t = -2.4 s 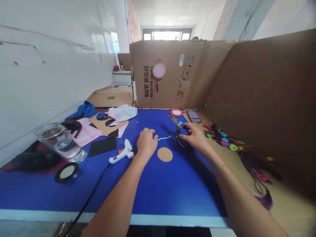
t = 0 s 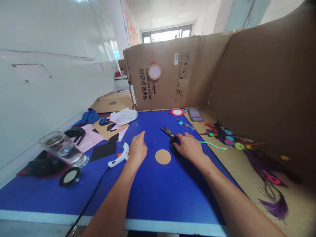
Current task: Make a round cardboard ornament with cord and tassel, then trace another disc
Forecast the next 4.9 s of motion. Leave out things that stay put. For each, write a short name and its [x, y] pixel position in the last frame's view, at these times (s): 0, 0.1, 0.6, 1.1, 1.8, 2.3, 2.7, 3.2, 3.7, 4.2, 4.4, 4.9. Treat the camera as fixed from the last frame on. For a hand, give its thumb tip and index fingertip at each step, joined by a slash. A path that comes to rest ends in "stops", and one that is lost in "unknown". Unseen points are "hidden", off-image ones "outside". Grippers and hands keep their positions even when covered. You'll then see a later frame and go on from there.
white and pink cloth: [123, 117] [123, 117] [123, 117] [123, 117] [125, 114] [131, 112] [139, 109] [157, 120] [174, 140] stops
left hand: [141, 141]/[144, 132] [144, 144]/[149, 135] [143, 146]/[145, 138] [157, 140]/[159, 137] [128, 119]/[128, 119] unknown
right hand: [176, 143]/[177, 138] [176, 143]/[177, 138] [176, 143]/[178, 138] [176, 143]/[178, 139] [176, 144]/[178, 139] [176, 143]/[178, 138] [175, 143]/[178, 138] [167, 135]/[165, 133] [195, 123]/[190, 118] [197, 122]/[192, 118] [198, 123]/[194, 122] [196, 121]/[193, 124]

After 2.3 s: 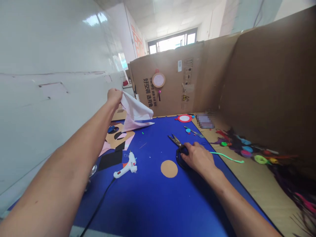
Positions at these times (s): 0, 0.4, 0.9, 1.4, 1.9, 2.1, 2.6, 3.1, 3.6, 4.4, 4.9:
large black-handled scissors: [181, 147] [182, 148] hidden hidden hidden hidden hidden hidden hidden [189, 167] [189, 167]
white and pink cloth: [137, 120] [144, 118] [162, 131] [181, 152] [182, 151] [183, 152] [181, 155] [180, 154] [191, 144] [163, 149] [168, 150]
right hand: [184, 153]/[186, 148] [183, 153]/[186, 147] [173, 146]/[171, 142] [203, 133]/[198, 127] [206, 132]/[200, 127] [207, 132]/[202, 131] [204, 130]/[201, 133] [199, 129]/[198, 134] [224, 99]/[219, 112] [176, 136]/[176, 129] [175, 147]/[173, 143]

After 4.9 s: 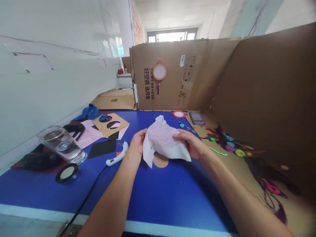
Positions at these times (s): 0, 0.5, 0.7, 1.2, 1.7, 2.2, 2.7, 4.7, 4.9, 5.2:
large black-handled scissors: [182, 157] [182, 157] [182, 157] [176, 141] [183, 146] [183, 155] stops
white and pink cloth: [164, 140] [169, 141] [172, 141] [154, 134] [149, 136] [148, 135] [144, 132] [185, 136] [172, 138] [160, 135]
left hand: [149, 130]/[153, 128] [151, 130]/[149, 125] [165, 137]/[159, 125] [145, 123]/[149, 122] [138, 120]/[144, 119] [136, 119]/[143, 117] [133, 117]/[139, 115] [164, 136]/[170, 136] unknown
right hand: [172, 137]/[169, 134] [181, 131]/[175, 129] [177, 130]/[174, 129] [179, 139]/[181, 138] [187, 154]/[189, 152] [168, 137]/[172, 131] [164, 105]/[158, 103] [183, 126]/[177, 127] [179, 131]/[177, 128] [182, 131]/[180, 126]

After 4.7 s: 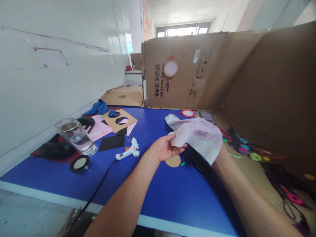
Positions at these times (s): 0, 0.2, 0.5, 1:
white and pink cloth: [197, 135] [183, 137] [169, 133] [169, 132]
right hand: [195, 125]/[188, 126] [191, 129]/[189, 127] [193, 130]/[191, 124] [171, 141]/[176, 131]

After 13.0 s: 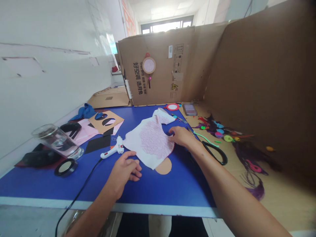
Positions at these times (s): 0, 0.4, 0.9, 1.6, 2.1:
left hand: [141, 160]/[138, 154] [153, 134]/[156, 127] [156, 135]/[155, 129] [159, 139]/[155, 131] [160, 140]/[157, 131]
right hand: [172, 139]/[168, 134] [168, 134]/[164, 134] [175, 132]/[171, 133] [173, 130]/[173, 129] [167, 150]/[168, 148]

